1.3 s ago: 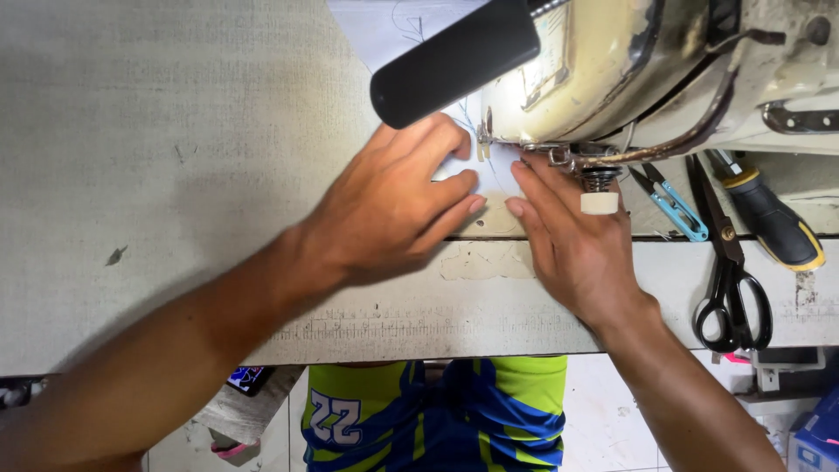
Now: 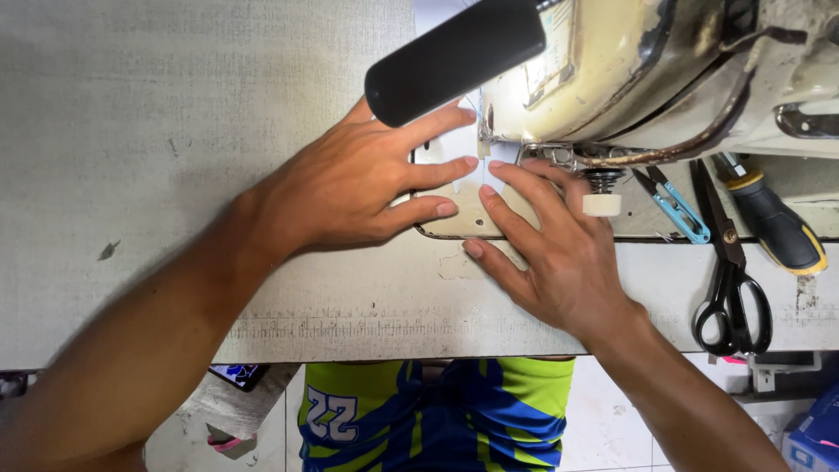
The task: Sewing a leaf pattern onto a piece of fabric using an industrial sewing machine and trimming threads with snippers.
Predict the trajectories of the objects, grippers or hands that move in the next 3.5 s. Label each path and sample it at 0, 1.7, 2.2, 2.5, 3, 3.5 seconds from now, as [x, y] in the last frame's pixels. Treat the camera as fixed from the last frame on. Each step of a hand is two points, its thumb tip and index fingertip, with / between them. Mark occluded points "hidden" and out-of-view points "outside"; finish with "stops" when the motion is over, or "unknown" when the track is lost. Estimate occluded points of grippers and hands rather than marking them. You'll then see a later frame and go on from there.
white triangular fabric with leaf pattern: [459, 105] [450, 112] [458, 92] [453, 103] [442, 230] [428, 222]
left hand: [452, 207]/[471, 164] [465, 214]/[489, 165] [467, 221]/[486, 174] [448, 122]/[470, 89] [434, 205]/[454, 185] [404, 152]/[408, 136]

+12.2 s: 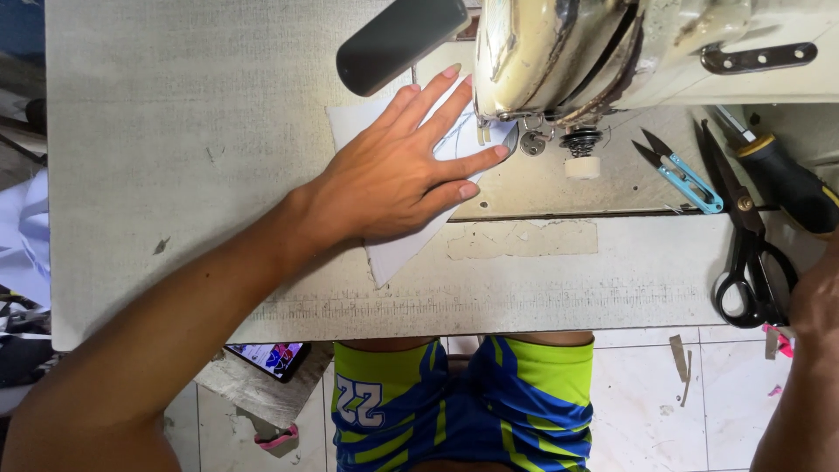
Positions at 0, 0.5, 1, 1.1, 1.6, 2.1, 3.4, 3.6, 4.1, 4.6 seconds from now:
white triangular fabric with leaf pattern: [413, 170] [408, 152] [327, 103] [286, 137] [313, 274] [288, 271] [285, 311] [291, 317] [290, 326] [325, 337]
light blue thread snips: [679, 174] [679, 174] [679, 174] [679, 174] [471, 253] [388, 256] [413, 290] [425, 280] [435, 311] [399, 349]
left hand: [475, 188]/[505, 153] [451, 156]/[486, 134] [367, 108]/[358, 70] [343, 152]/[330, 84] [313, 276]/[279, 220] [319, 286]/[266, 232] [179, 347]/[199, 296] [167, 352]/[203, 290] [167, 364]/[202, 287] [244, 355]/[299, 301]

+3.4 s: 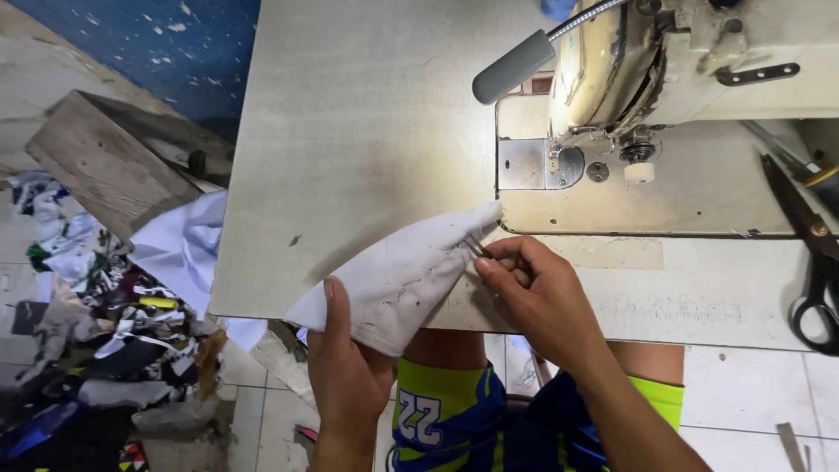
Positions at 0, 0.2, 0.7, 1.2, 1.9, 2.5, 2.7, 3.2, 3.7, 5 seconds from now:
white triangular fabric with leaf pattern: [393, 279] [402, 278] [404, 279] [427, 294] [409, 292] [383, 296] [383, 305] [362, 325] [351, 332] [366, 336]
light blue thread snips: [498, 266] [508, 260] [517, 279] [487, 301] [507, 267] [488, 275] [466, 289] [453, 302] [446, 298] [460, 280]
left hand: [326, 287]/[331, 264] [325, 280]/[341, 254] [332, 280]/[344, 247] [375, 290]/[407, 268] [323, 282]/[364, 240] [285, 287]/[318, 229] [266, 300]/[320, 248] [233, 329]/[315, 276] [221, 341]/[304, 286] [230, 333]/[292, 279]
right hand: [479, 273]/[478, 267] [486, 272]/[486, 269] [491, 285]/[489, 269] [464, 317]/[473, 287] [502, 272]/[491, 261] [485, 280]/[468, 276] [464, 282]/[442, 281] [444, 290]/[424, 294] [443, 289]/[418, 283] [467, 288]/[452, 273]

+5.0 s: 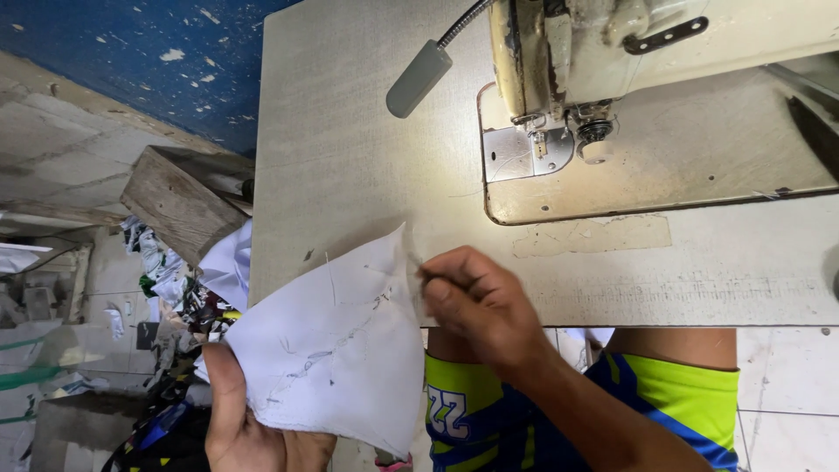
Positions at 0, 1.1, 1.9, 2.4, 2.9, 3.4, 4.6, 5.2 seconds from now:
white triangular fabric with leaf pattern: [337, 344] [366, 256] [395, 253] [416, 241] [438, 240] [468, 216] [501, 140] [492, 139]
light blue thread snips: [430, 282] [602, 247] [602, 247] [634, 226] [738, 175] stops
left hand: [206, 351]/[266, 298] [351, 283]/[335, 239] [406, 267]/[402, 231] [500, 229]/[515, 207] [447, 220]/[449, 202] [500, 239]/[496, 159] [527, 165]/[524, 102] [524, 167]/[514, 116]
right hand: [439, 288]/[428, 275] [439, 239]/[444, 180] [452, 325]/[432, 272] [612, 279]/[611, 228] [493, 282]/[481, 250] [527, 280]/[518, 238] [633, 202]/[579, 196] [615, 204]/[557, 203]

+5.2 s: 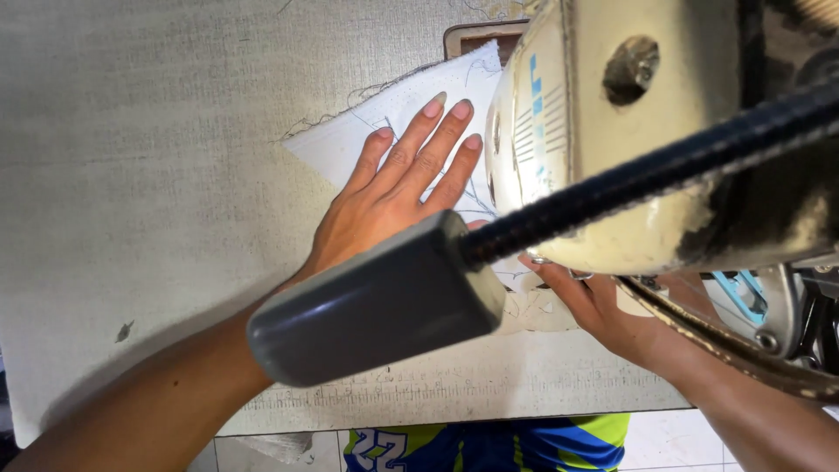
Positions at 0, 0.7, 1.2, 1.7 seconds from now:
white triangular fabric with leaf pattern: [430, 157] [442, 145] [440, 148] [433, 150]
left hand: [486, 228]/[473, 143] [516, 266]/[514, 199] [535, 278]/[530, 191] [528, 281]/[514, 192]
right hand: [571, 252]/[505, 246] [572, 270]/[556, 229] unknown

